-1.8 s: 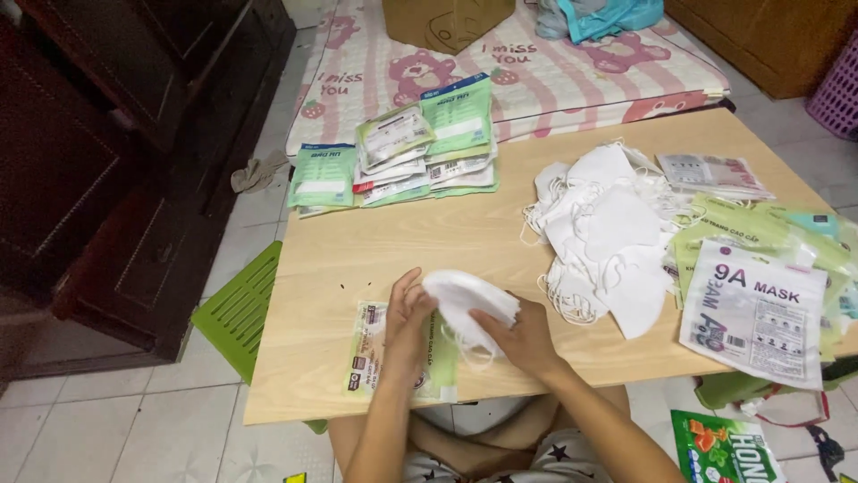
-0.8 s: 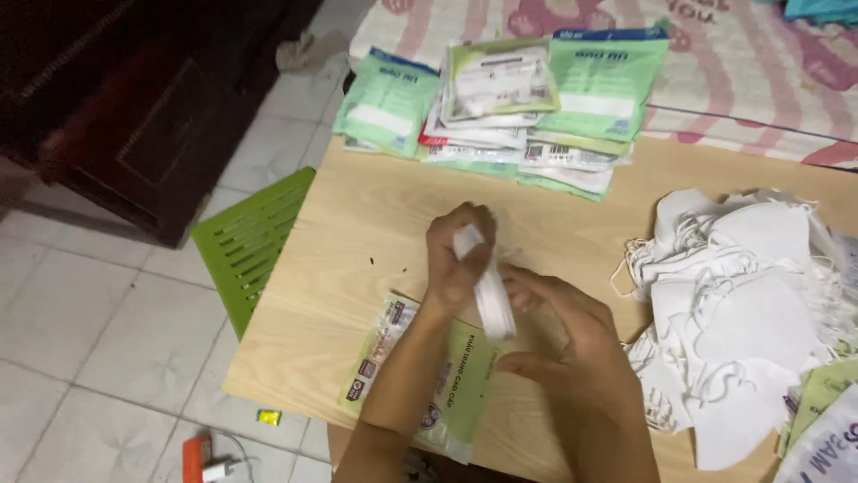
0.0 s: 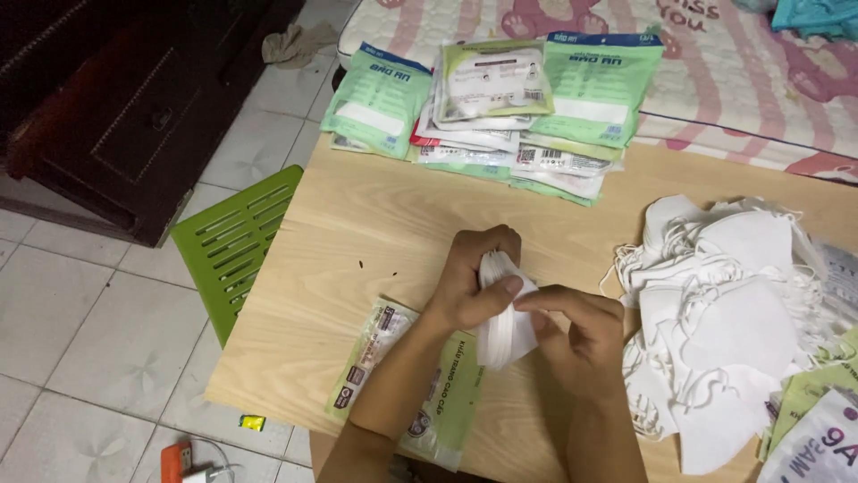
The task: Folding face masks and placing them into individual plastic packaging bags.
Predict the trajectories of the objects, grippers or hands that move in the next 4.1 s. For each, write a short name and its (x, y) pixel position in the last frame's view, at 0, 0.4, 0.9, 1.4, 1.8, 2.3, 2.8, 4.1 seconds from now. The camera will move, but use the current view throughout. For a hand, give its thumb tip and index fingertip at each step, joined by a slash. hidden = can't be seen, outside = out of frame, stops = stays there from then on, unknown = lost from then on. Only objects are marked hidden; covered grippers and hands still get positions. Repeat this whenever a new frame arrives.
stack of folded white face masks: (504, 311) (502, 319) (498, 321) (497, 318) (494, 324) (489, 323) (488, 326) (495, 317)
left hand: (522, 282)/(505, 280) (527, 300)/(505, 293) (506, 309)/(506, 292) (502, 307)/(504, 285) (500, 314)/(503, 293) (488, 313)/(496, 294) (487, 308)/(492, 294) (494, 306)/(496, 289)
right hand: (529, 315)/(514, 305) (500, 357)/(511, 318) (514, 323)/(521, 313) (522, 341)/(508, 327) (494, 367)/(508, 330) (512, 330)/(532, 304) (515, 350)/(498, 343) (488, 360)/(496, 335)

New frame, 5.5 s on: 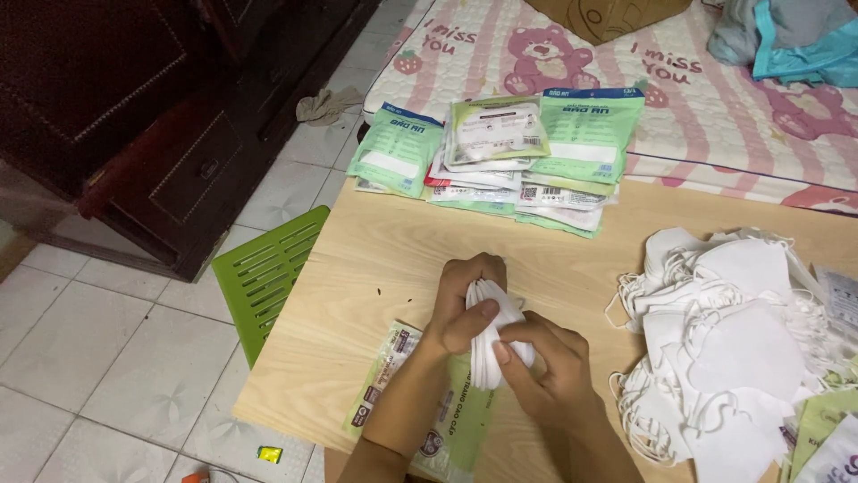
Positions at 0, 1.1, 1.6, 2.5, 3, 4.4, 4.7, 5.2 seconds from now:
stack of folded white face masks: (493, 330) (497, 329) (496, 328) (495, 326) (486, 330) (507, 326) (506, 325) (523, 319)
left hand: (494, 315)/(496, 302) (496, 314)/(498, 301) (500, 311)/(499, 300) (497, 297)/(498, 294) (482, 287)/(493, 287) (510, 294)/(510, 291) (504, 285)/(506, 286) (513, 298)/(520, 262)
right hand: (498, 352)/(500, 342) (495, 351)/(503, 340) (518, 358)/(492, 350) (496, 348)/(493, 342) (498, 342)/(498, 342) (527, 357)/(501, 341) (481, 370)/(498, 338) (556, 327)/(561, 291)

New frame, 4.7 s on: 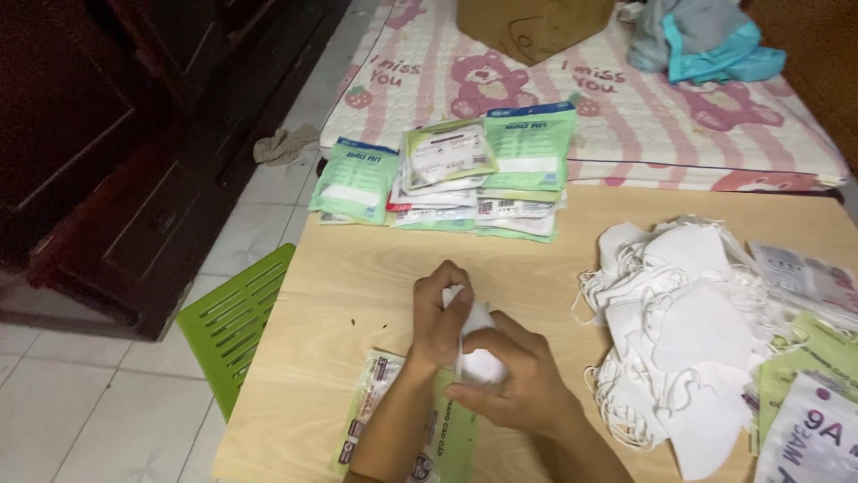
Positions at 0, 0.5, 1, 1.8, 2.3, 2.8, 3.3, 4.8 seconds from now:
stack of folded white face masks: (472, 338) (488, 331) (491, 334) (501, 299) (501, 304) (593, 283) (586, 292) (563, 291)
left hand: (466, 300)/(468, 300) (476, 312)/(479, 276) (487, 313)/(482, 282) (482, 288)/(460, 271) (483, 296)/(471, 276) (522, 329)/(518, 334) (515, 314)/(516, 295) (503, 324)/(527, 309)
right hand: (452, 386)/(465, 352) (519, 334)/(520, 300) (523, 319)/(536, 274) (513, 306)/(507, 292) (519, 312)/(515, 293) (589, 287)/(602, 267) (580, 300)/(597, 273) (566, 300)/(575, 280)

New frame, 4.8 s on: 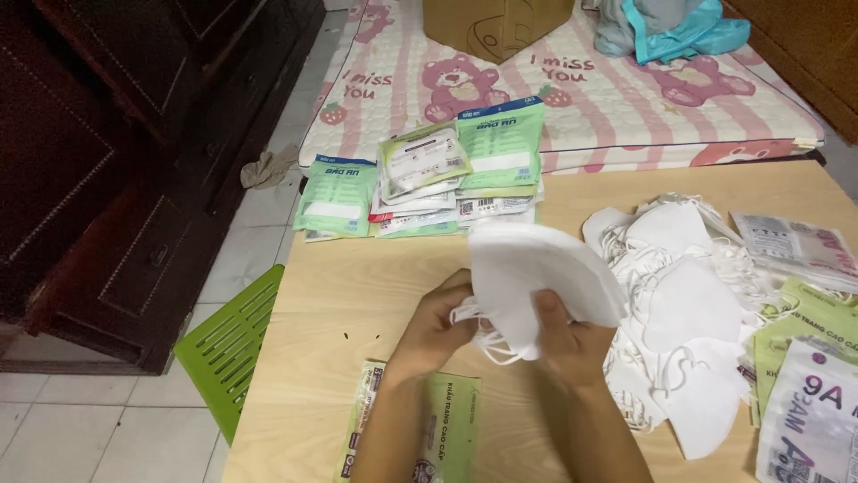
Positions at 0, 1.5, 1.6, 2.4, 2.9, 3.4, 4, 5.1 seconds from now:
stack of folded white face masks: (536, 284) (446, 361) (448, 365) (446, 380) stops
left hand: (480, 323)/(502, 306) (452, 334)/(434, 336) (456, 336)/(435, 338) (447, 349)/(435, 347) (450, 344)/(435, 344) (451, 347)/(435, 347) (447, 352)/(436, 346) (442, 351)/(433, 347)
right hand: (539, 292)/(548, 271) (448, 387)/(447, 343) (455, 387)/(449, 344) (471, 358)/(465, 345) (462, 381)/(455, 375) (458, 395)/(462, 376) (483, 363)/(480, 353) (472, 373)/(473, 360)

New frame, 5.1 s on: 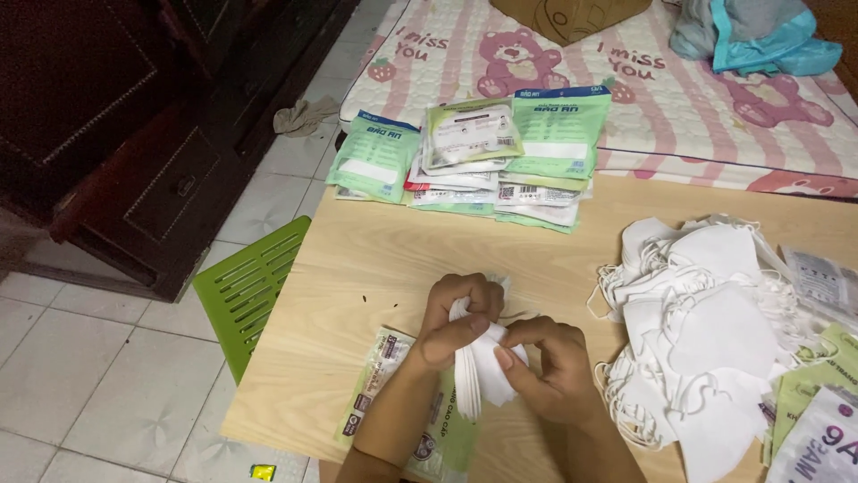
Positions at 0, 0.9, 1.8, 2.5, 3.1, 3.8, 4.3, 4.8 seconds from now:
right hand: (501, 357)/(506, 345) (481, 388)/(492, 354) (509, 367)/(523, 361) (499, 397)/(494, 373) (481, 398)/(493, 382) (503, 374)/(508, 363) (489, 379)/(489, 361) (490, 375)/(498, 356)

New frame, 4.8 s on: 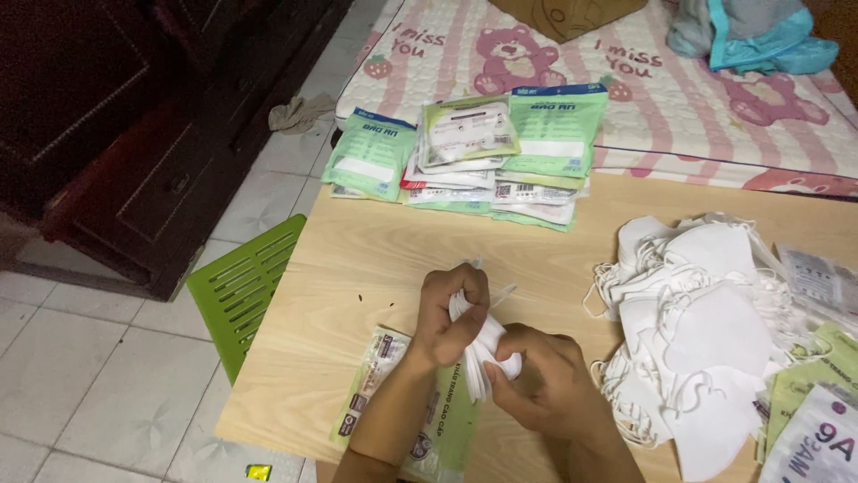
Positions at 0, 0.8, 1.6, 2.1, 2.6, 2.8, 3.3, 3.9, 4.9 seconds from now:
right hand: (491, 373)/(499, 354) (474, 382)/(482, 365) (491, 368)/(498, 358) (486, 391)/(482, 371) (471, 387)/(480, 372) (476, 385)/(482, 377) (486, 378)/(496, 375) (496, 386)/(483, 382) (482, 376)/(490, 361)

